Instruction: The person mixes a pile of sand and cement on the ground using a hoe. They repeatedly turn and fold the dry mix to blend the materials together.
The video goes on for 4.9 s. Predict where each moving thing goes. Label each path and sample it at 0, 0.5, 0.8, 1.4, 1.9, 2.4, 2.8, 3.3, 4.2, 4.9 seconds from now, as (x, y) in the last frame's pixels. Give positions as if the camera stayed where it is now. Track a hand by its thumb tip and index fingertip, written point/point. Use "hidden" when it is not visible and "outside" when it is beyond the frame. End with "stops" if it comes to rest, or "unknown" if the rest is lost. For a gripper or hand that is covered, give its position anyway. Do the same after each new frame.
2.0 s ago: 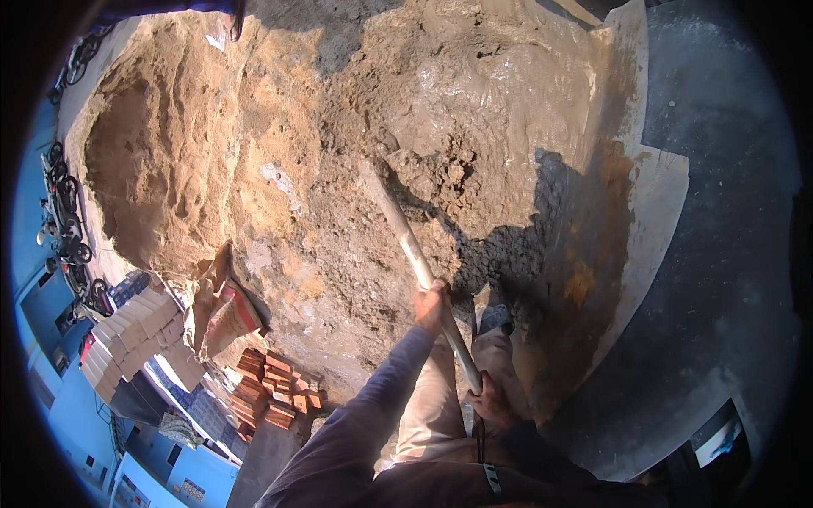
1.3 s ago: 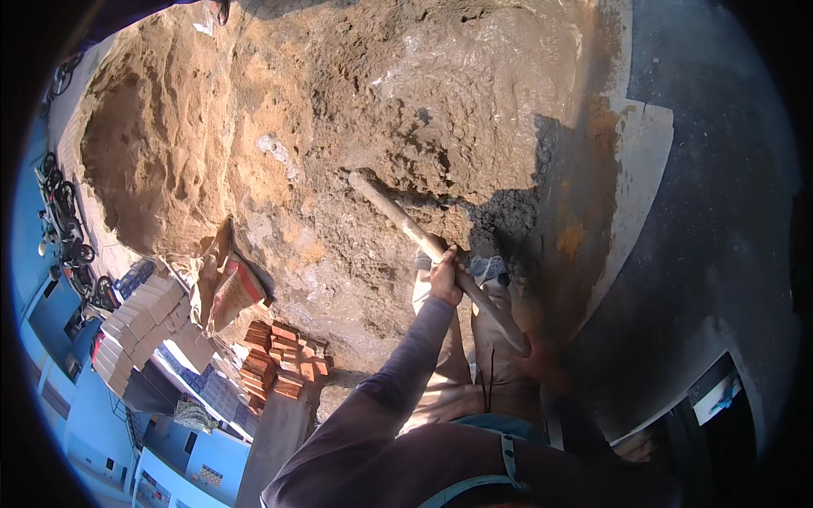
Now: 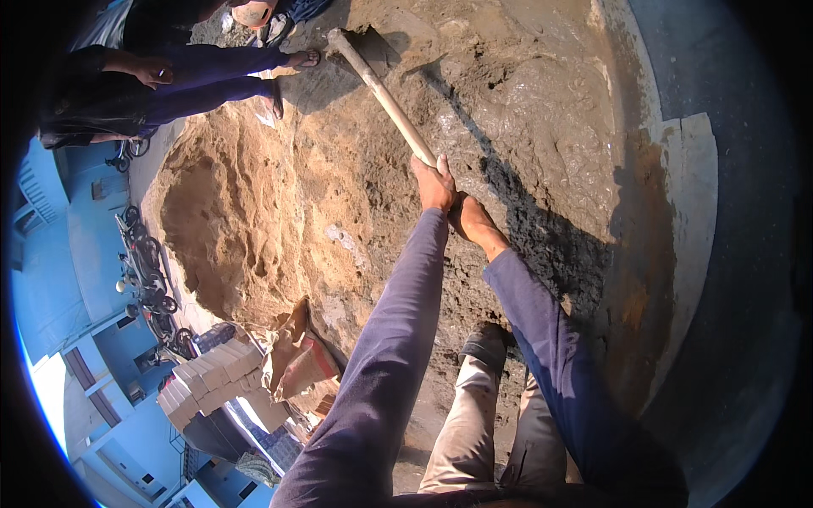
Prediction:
wooden-handled hoe: (377, 89) (437, 284) (307, 170) (458, 287) (326, 212) (409, 294) (395, 100) (448, 248) (503, 164) (564, 59)
left hand: (422, 167)/(401, 165) (470, 307)/(471, 320) (369, 204)/(359, 208) (477, 298)/(480, 309) (340, 258)/(334, 263) (440, 310)/(443, 320) (438, 135)/(417, 133) (484, 281)/(481, 293) (531, 201)/(527, 201) (423, 331)/(424, 332)
right hand: (433, 224)/(440, 217) (499, 425)/(509, 411) (432, 302)/(437, 285) (514, 421)/(525, 409) (367, 303)/(372, 292) (501, 427)/(510, 414) (440, 183)/(448, 174) (489, 371)/(492, 369) (502, 340)/(516, 334) (575, 92)/(573, 107)

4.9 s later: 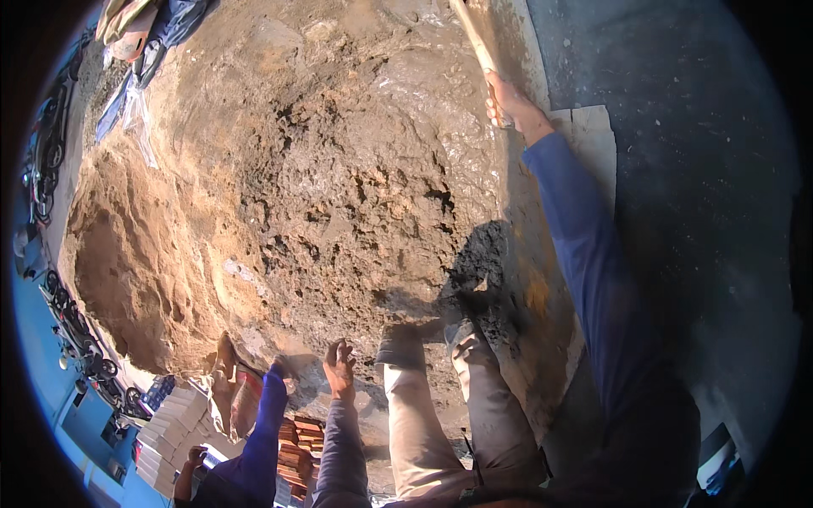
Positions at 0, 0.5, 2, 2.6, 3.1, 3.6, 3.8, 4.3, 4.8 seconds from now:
wooden-handled hoe: (475, 38) (486, 111) (372, 211) (390, 92) (353, 250) (378, 54) (435, 48) (405, 203) (279, 97)
left hand: (343, 343)/(345, 340) (377, 320)/(382, 310) (426, 292)/(425, 291) (335, 347)/(342, 343) (372, 263)/(388, 267) (428, 119)/(407, 112) (445, 86)/(413, 64) (421, 225)/(413, 227) (322, 131)/(310, 130)
right hand: (485, 76)/(482, 91) (501, 185)/(498, 201) (437, 392)/(450, 380) (432, 163)/(441, 150) (422, 399)/(434, 382) (417, 224)/(426, 212) (423, 126)/(420, 136) (414, 364)/(428, 356) (349, 240)/(357, 219)

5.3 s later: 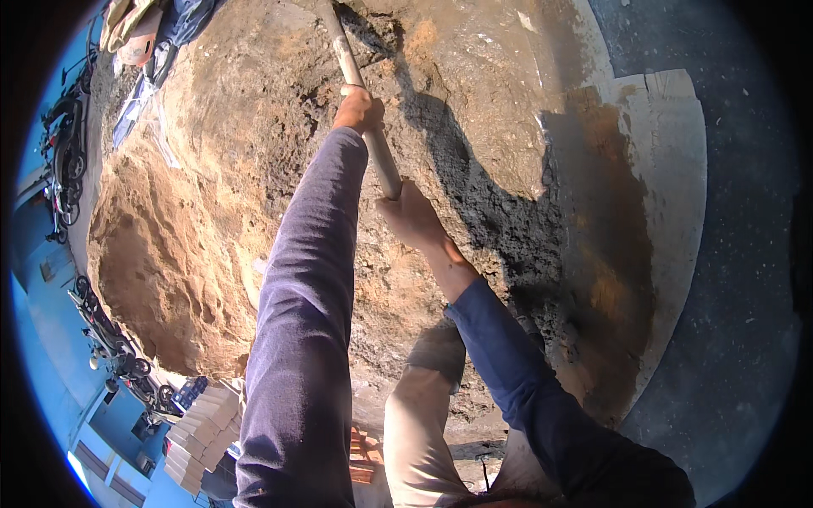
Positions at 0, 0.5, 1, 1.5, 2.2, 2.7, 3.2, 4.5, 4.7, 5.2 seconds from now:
wooden-handled hoe: (348, 63) (434, 282) (446, 79) (437, 313) (467, 128) (448, 212) (480, 233) (338, 262) (372, 272) (356, 429)
left hand: (366, 122)/(363, 118) (472, 326)/(463, 329) (476, 99)/(469, 105) (486, 350)/(486, 361) (490, 149)/(489, 156) (503, 269)/(498, 280) (505, 257)/(505, 266) (382, 278)/(389, 281) (388, 272)/(392, 283) (401, 448)/(408, 448)
right hand: (391, 204)/(407, 202) (464, 439)/(481, 424) (496, 173)/(500, 163) (493, 478)/(510, 466) (508, 276)/(521, 259) (502, 424)/(518, 410) (472, 409)/(496, 394) (421, 443)/(437, 420) (422, 396)/(432, 373) (486, 497)/(495, 483)

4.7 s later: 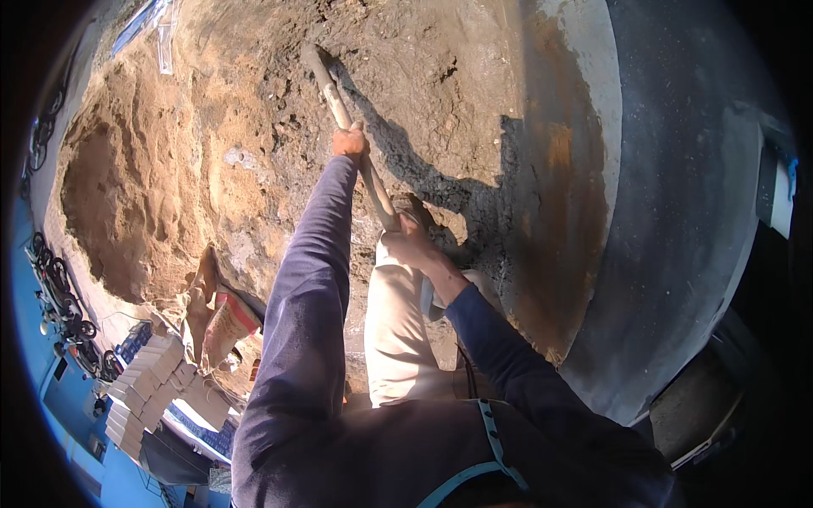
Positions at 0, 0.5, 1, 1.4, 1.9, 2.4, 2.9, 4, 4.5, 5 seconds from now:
wooden-handled hoe: (338, 108) (320, 243) (325, 95) (385, 40) (324, 46) hidden hidden hidden hidden (347, 27)
left hand: (349, 119)/(350, 132) (375, 258)/(381, 265) (301, 260)/(308, 262) (333, 293)/(342, 297) (218, 205)/(232, 202) (428, 282)/(438, 279) (289, 313)/(297, 303) (390, 326)/(396, 318) (442, 291)/(445, 285) (394, 339)/(397, 330)
right hand: (383, 238)/(390, 218) (478, 357)/(483, 333) (475, 135)/(480, 114) (420, 34)/(429, 21) (326, 42)/(347, 23) unknown

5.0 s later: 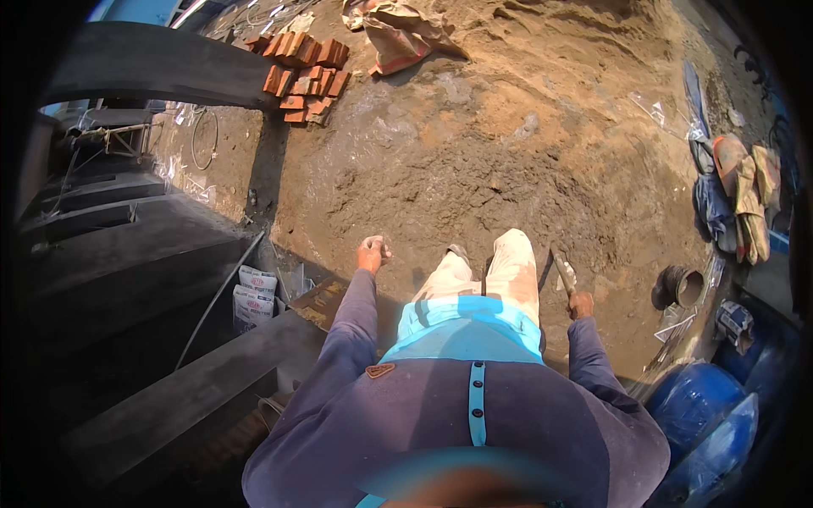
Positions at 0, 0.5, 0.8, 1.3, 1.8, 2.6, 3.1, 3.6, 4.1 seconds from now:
wooden-handled hoe: (565, 271) (561, 277) (560, 275) (550, 273) (533, 263) (558, 163) (494, 270) (548, 236) (576, 251)
left hand: (377, 239)/(379, 239) (402, 347)/(400, 346) (398, 318)/(401, 319) (377, 323)/(378, 324) (392, 196)/(393, 199) (563, 180)/(556, 177) (500, 283)/(496, 286) (547, 246)/(541, 246) (569, 274)/(566, 272)
right hand: (569, 290)/(569, 301) (563, 295)/(566, 307) (565, 295)/(564, 308) (553, 294)/(549, 303) (518, 290)/(523, 299) (505, 264)/(513, 266) (456, 355)/(460, 358) (495, 301)/(499, 304) (495, 311)/(502, 315)

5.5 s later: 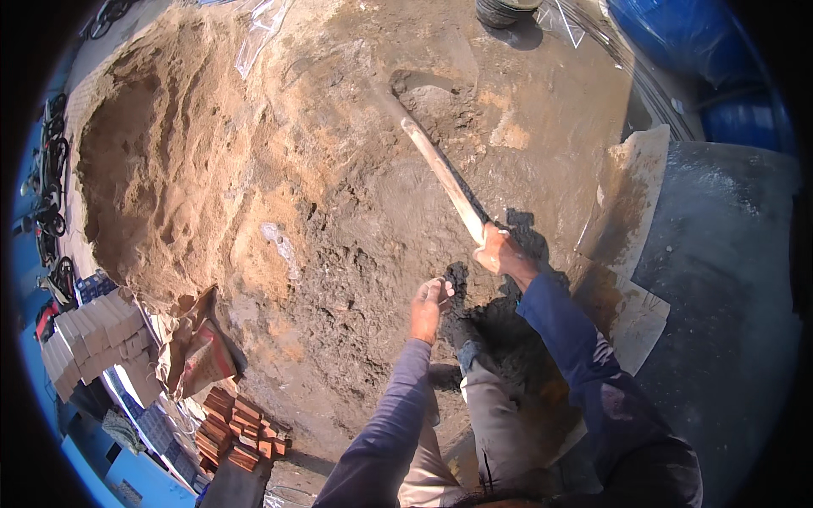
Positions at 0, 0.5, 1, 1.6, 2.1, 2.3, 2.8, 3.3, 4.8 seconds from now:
wooden-handled hoe: (426, 146) (443, 287) (351, 63) (386, 217) (374, 230) (316, 104) (349, 205) (452, 324) (488, 257)
left hand: (437, 282)/(444, 281) (475, 296)/(478, 302) (395, 359)/(399, 357) (427, 250)/(434, 253) (428, 298)/(435, 289) (387, 331)/(391, 314) (377, 371)/(387, 364) (485, 330)/(489, 341) (529, 300)/(527, 307)
right hand: (484, 251)/(491, 235) (523, 405)/(533, 388) (406, 112)/(408, 99) (462, 327)/(469, 301) (491, 345)/(500, 326) (398, 181)/(403, 162) (417, 276)/(423, 256) (531, 428)/(541, 411) (523, 400)/(537, 380)

